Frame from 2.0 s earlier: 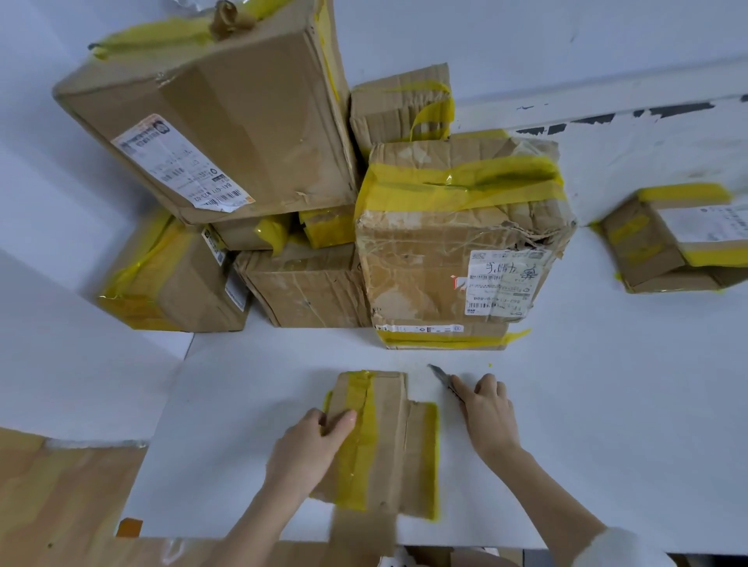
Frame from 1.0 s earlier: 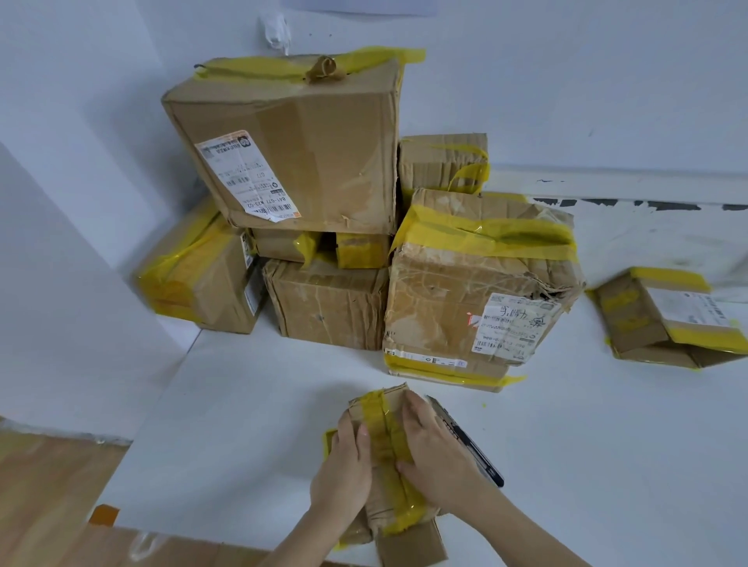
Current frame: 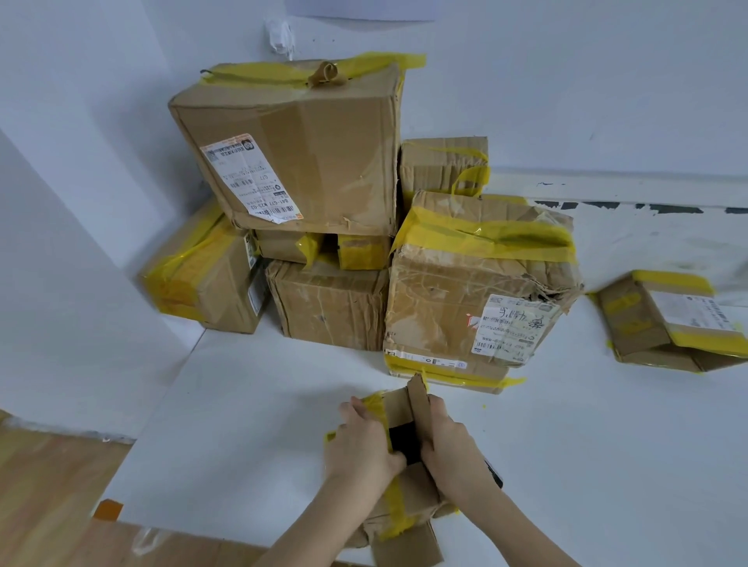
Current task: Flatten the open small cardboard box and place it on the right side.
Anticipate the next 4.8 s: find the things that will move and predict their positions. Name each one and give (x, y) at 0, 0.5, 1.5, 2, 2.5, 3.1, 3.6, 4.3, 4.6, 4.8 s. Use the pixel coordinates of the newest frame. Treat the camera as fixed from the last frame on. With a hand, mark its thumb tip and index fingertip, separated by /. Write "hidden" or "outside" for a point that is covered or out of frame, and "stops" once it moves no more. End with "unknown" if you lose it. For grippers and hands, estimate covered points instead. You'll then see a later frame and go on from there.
small cardboard box with yellow tape: (392, 465) (388, 474) (378, 466) (370, 457) (349, 446) (652, 445) (664, 322) (652, 342) (661, 335) (682, 308)
left hand: (402, 445)/(353, 388) (344, 456)/(323, 399) (323, 394)/(312, 419) (299, 392)/(318, 404) (276, 377)/(279, 406) (648, 416)/(627, 341) (651, 300)/(633, 276) (649, 333)/(635, 306) (634, 328)/(624, 298) (648, 326)/(635, 298)
right hand: (434, 435)/(424, 399) (419, 436)/(444, 381) (438, 467)/(446, 450) (433, 414)/(436, 417) (399, 420)/(429, 382) (742, 449)/outside (725, 297)/(733, 281) (693, 325)/(667, 311) (673, 327)/(672, 312) unknown

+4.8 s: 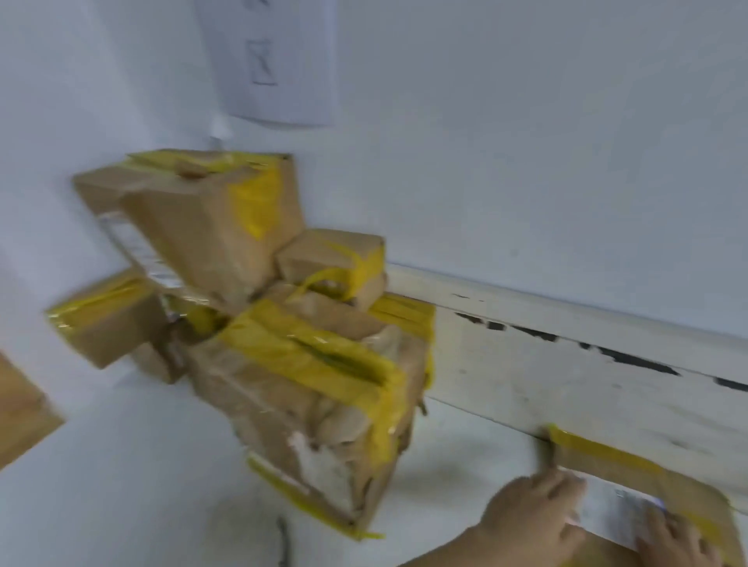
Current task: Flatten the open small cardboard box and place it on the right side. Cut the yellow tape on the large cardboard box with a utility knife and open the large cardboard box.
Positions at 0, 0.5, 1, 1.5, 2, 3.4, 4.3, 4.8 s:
utility knife: (284, 545) (284, 545) (284, 545) (284, 545) hidden (95, 452) (100, 452) (111, 472)
large worn cardboard box with yellow tape: (316, 392) (316, 392) (313, 398) (151, 510) (152, 513) (143, 521) (154, 527) (163, 522)
left hand: (565, 519)/(565, 471) (156, 361)/(164, 363) (249, 330)/(263, 310) (64, 433)/(112, 393) (84, 452)/(101, 431) (68, 456)/(67, 451) (91, 434)/(83, 450) (122, 428)/(153, 386)

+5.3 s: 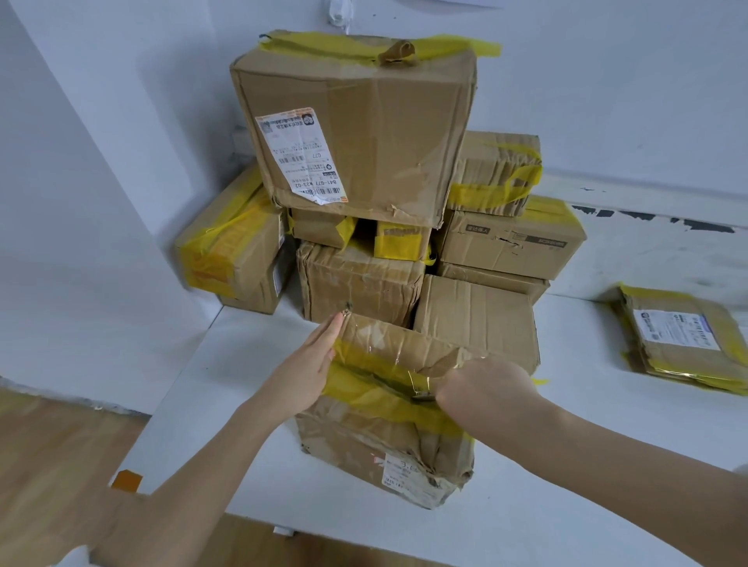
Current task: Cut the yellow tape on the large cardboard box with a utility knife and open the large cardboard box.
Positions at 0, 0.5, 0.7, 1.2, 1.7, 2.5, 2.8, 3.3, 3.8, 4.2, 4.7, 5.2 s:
utility knife: (425, 397) (488, 414) (491, 405) (495, 401) (497, 385) (476, 423) (474, 440) (531, 436) (470, 427) (470, 362) (464, 348) (449, 362)
large worn cardboard box with yellow tape: (386, 409) (391, 406) (380, 404) (386, 407) (384, 407) (375, 413) (375, 413) (365, 411) (346, 406) (358, 406) (369, 405) (374, 398)
left hand: (334, 347)/(341, 306) (331, 347)/(340, 309) (310, 362)/(315, 320) (400, 343)/(391, 308) (403, 352)/(367, 322) (390, 355)/(366, 314) (390, 356)/(367, 313) (369, 340)/(356, 303) (313, 366)/(282, 315) (345, 427)/(318, 380) (386, 375)/(365, 323) (383, 375)/(364, 326)
right hand: (468, 381)/(452, 390) (521, 403)/(487, 387) (521, 438)/(500, 406) (490, 417)/(475, 394) (483, 390)/(504, 418) (478, 429)/(465, 437) (479, 449)/(462, 442) (528, 447)/(512, 451) (446, 437)/(445, 422) (451, 372)/(446, 351) (443, 356)/(437, 337) (453, 366)/(441, 361)

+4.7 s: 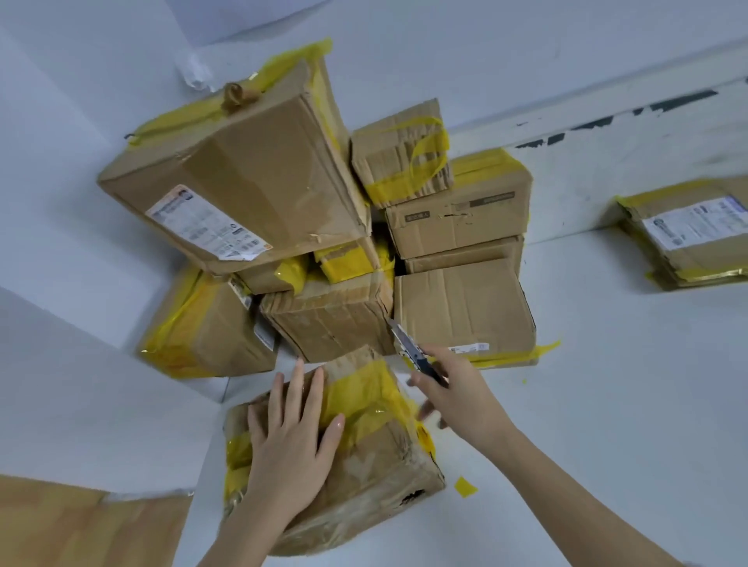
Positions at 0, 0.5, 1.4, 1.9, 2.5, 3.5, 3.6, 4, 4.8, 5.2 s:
utility knife: (418, 357) (409, 376) (406, 399) (425, 457) (485, 425) (505, 462) stops
large worn cardboard box with yellow tape: (335, 454) (339, 444) (335, 451) (335, 455) (327, 460) (373, 475) (373, 479) (373, 481) (382, 485) (388, 484)
left hand: (334, 420)/(318, 364) (335, 419)/(318, 368) (343, 408)/(320, 361) (338, 406)/(316, 360) (321, 409)/(285, 369) (321, 439)/(305, 391) (331, 436)/(301, 386) (325, 435)/(296, 390) (378, 447)/(310, 395) (370, 442)/(300, 391)
right hand: (413, 367)/(402, 348) (422, 375)/(414, 372) (454, 412)/(424, 387) (478, 470)/(435, 434) (509, 450)/(499, 399) (358, 439)/(369, 377) (362, 444)/(380, 370) (372, 439)/(364, 371) (391, 441)/(353, 373) (387, 439)/(350, 381)

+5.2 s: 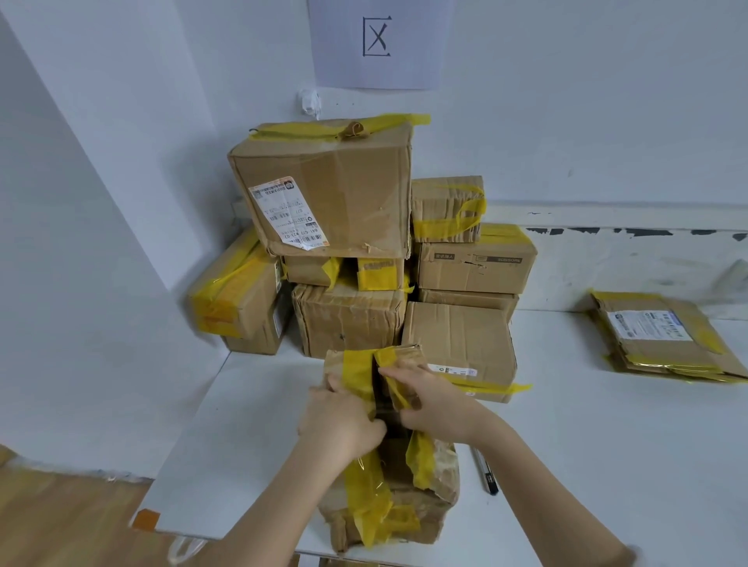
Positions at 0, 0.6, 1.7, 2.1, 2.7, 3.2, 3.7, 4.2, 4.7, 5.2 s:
utility knife: (485, 471) (485, 471) (471, 422) (501, 436) (487, 420) (491, 460) (494, 445) (505, 457) stops
large worn cardboard box with yellow tape: (386, 450) (397, 451) (403, 433) (413, 429) (415, 428) (410, 425) (394, 432) (387, 438) (373, 426) (370, 429)
left hand: (377, 415)/(325, 363) (399, 440)/(393, 429) (430, 418)/(393, 431) (419, 423)/(396, 421) (422, 420)/(396, 419) (419, 409)/(389, 409) (406, 411)/(390, 413) (410, 412)/(399, 416) (380, 398)/(378, 394) (372, 396)/(374, 399)
right hand: (397, 410)/(375, 361) (416, 412)/(377, 352) (481, 432)/(484, 437) (504, 439)/(488, 432) (491, 423)/(478, 408) (489, 462)/(472, 435) (515, 497)/(503, 457) (433, 373)/(425, 333) (399, 377)/(390, 364) (414, 396)/(389, 354)

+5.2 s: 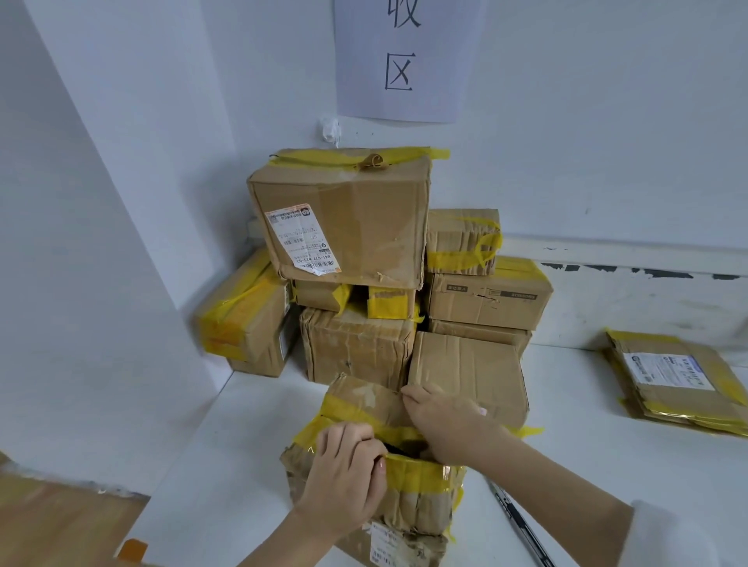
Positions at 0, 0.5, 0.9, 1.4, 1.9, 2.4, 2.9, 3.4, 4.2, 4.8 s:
utility knife: (518, 520) (518, 520) (518, 520) (518, 520) (518, 520) (518, 520) (500, 487) (506, 396) (488, 414) (495, 434)
large worn cardboard box with yellow tape: (374, 472) (384, 468) (407, 465) (376, 466) (361, 473) (378, 454) (399, 448) (413, 451) stops
left hand: (379, 441)/(381, 442) (374, 453)/(379, 458) (410, 490)/(436, 473) (363, 402)/(375, 398) (314, 446)/(334, 441) (379, 475)/(388, 404) (422, 443)/(376, 430) (418, 455)/(388, 425) (418, 454)/(378, 437) (419, 456)/(376, 441)
right hand: (421, 437)/(397, 388) (436, 401)/(440, 412) (427, 384)/(397, 393) (390, 363)/(377, 368) (357, 371)/(338, 375) (522, 428)/(519, 424) (491, 490)/(505, 497) (485, 407)/(478, 406) (479, 418)/(474, 427) (489, 442)/(476, 446)

